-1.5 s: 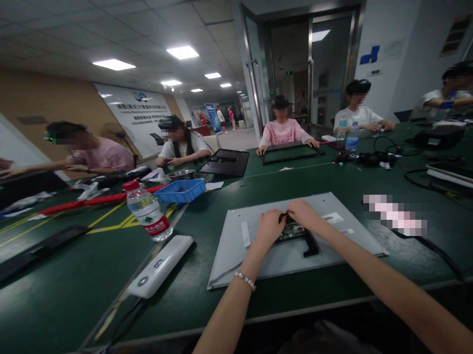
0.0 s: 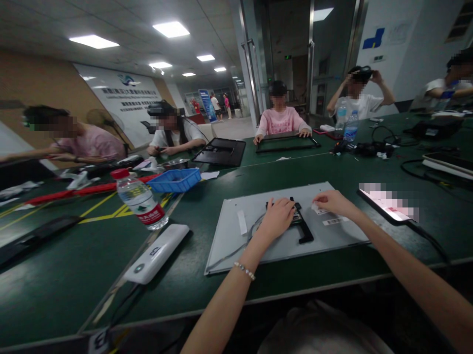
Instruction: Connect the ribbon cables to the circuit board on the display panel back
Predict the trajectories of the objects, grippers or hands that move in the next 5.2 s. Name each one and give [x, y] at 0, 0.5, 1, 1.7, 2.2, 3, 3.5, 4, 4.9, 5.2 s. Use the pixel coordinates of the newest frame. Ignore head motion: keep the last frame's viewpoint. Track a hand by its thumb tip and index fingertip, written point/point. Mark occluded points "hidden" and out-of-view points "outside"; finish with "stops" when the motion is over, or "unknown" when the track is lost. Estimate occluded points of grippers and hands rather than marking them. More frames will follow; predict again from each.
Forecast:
long white ribbon cable: [242, 222] [242, 222] [242, 222] [243, 223] [243, 223] [254, 229] [258, 236] stops
short white ribbon cable: [316, 207] [304, 214] [310, 213] [306, 214] [304, 216] [305, 218] [305, 218] [305, 218] [304, 212] [303, 212]
left hand: [293, 210]/[297, 205] [298, 213]/[303, 210] [302, 222]/[305, 220] [272, 203]/[274, 199] [239, 215]/[242, 209] [244, 217]/[247, 217] [253, 233]/[256, 228] [257, 232]/[255, 228] [263, 235]/[261, 225] [264, 239]/[263, 232]
right hand: [317, 204]/[313, 205] [307, 213]/[306, 213] [306, 218]/[303, 215] [309, 210]/[305, 211] [304, 214]/[300, 215] [275, 241]/[263, 228] [264, 264]/[257, 243] [265, 275]/[259, 244] [306, 208]/[300, 205] [305, 217]/[298, 208]

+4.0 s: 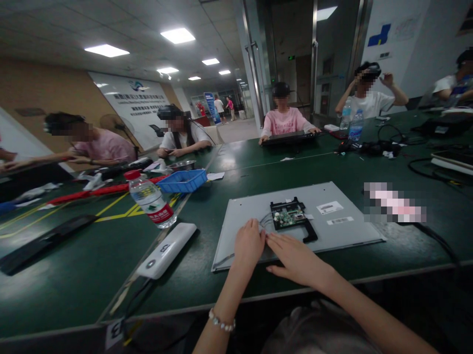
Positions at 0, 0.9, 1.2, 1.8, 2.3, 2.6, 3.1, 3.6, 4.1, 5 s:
long white ribbon cable: [264, 233] [262, 231] [264, 231] [250, 219] [247, 218] [247, 217] [244, 219] stops
short white ribbon cable: [309, 216] [307, 210] [306, 211] [308, 213] [308, 212] [314, 211] [324, 208] [335, 204] stops
left hand: [262, 229]/[260, 226] [267, 232]/[265, 222] [268, 237]/[267, 229] [252, 225]/[256, 227] [243, 227]/[248, 227] [241, 228]/[247, 229] [240, 228]/[243, 221] [244, 226]/[246, 221] [249, 222]/[249, 220] [280, 202]/[277, 197]
right hand: [269, 270]/[263, 241] [309, 207]/[304, 204] [308, 216]/[302, 207] [309, 215]/[304, 211] [311, 217]/[304, 210] [316, 209]/[312, 208] [314, 197]/[311, 192] [291, 198]/[288, 200] [310, 196]/[305, 196] [307, 197]/[303, 199]

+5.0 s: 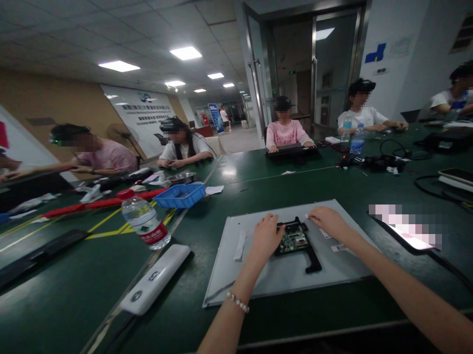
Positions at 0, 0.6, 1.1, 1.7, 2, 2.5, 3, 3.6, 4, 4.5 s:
left hand: [283, 225]/[280, 218] [281, 228]/[282, 226] [282, 228]/[282, 226] [282, 228]/[283, 226] [282, 229]/[282, 222] [281, 229]/[281, 219] [282, 229]/[283, 221] [280, 223]/[279, 213] [297, 233]/[293, 221] [302, 239]/[300, 226]
right hand: [312, 218]/[308, 220] [313, 217]/[310, 217] [305, 217]/[302, 217] [291, 216]/[288, 216] [287, 219]/[284, 219] [285, 221]/[283, 223] [285, 223]/[283, 225] [291, 215]/[287, 215] [332, 219]/[326, 215] [334, 227]/[332, 226]

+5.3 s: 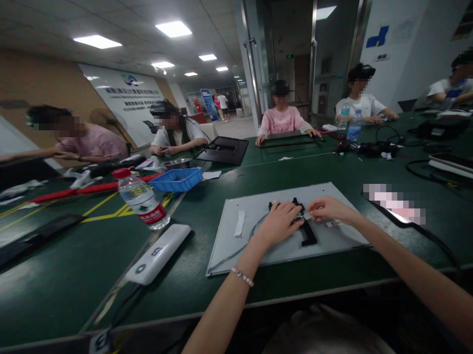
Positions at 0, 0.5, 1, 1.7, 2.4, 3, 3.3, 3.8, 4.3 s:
left hand: [302, 223]/[304, 210] [309, 229]/[309, 221] [308, 229]/[309, 222] [307, 229]/[308, 221] [307, 229]/[309, 221] [307, 229]/[310, 221] [307, 230]/[310, 220] [303, 220]/[305, 208] [272, 198]/[275, 192]

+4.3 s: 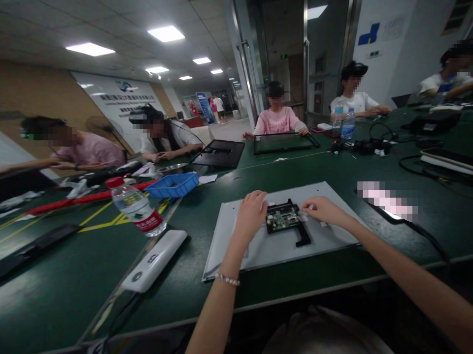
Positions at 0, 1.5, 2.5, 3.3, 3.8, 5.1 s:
long white ribbon cable: hidden [254, 234] [253, 236] [253, 235] [254, 236] [246, 226]
short white ribbon cable: [304, 213] [303, 215] [303, 219] [303, 219] [304, 216] [317, 208]
left hand: [265, 201]/[269, 195] [249, 224]/[247, 224] [253, 239]/[255, 230] [253, 234]/[255, 225] [254, 238]/[256, 225] [242, 216]/[246, 217]
right hand: [305, 209]/[302, 212] [304, 210]/[301, 212] [263, 275]/[255, 253] [271, 278]/[264, 260] [306, 208]/[303, 211] [315, 202]/[315, 204]

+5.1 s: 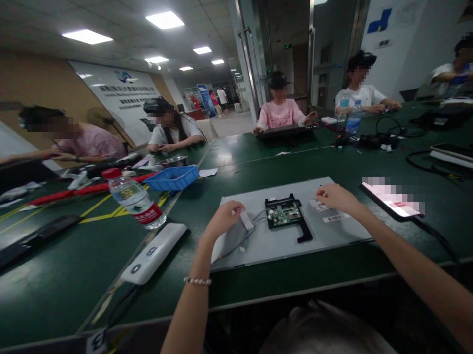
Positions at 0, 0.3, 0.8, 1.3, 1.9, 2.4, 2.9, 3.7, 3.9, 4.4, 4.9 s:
short white ribbon cable: [319, 204] [322, 203] [329, 203] stops
left hand: [241, 210]/[246, 211] [240, 209]/[243, 202] [241, 207]/[246, 205] [240, 204]/[245, 203] [264, 193]/[266, 191] [270, 202]/[271, 202] [271, 203]/[271, 203] [272, 203]/[272, 204] [272, 203]/[272, 203] [271, 203]/[272, 203] [268, 201]/[268, 197]
right hand: [317, 198]/[317, 199] [311, 194]/[308, 189] [273, 199]/[271, 200] [290, 187]/[286, 190] [291, 189]/[285, 184] [289, 191]/[286, 189] [291, 187]/[288, 188] [285, 198]/[284, 201] [284, 199]/[285, 201] [285, 189]/[283, 191] [312, 192]/[307, 190]

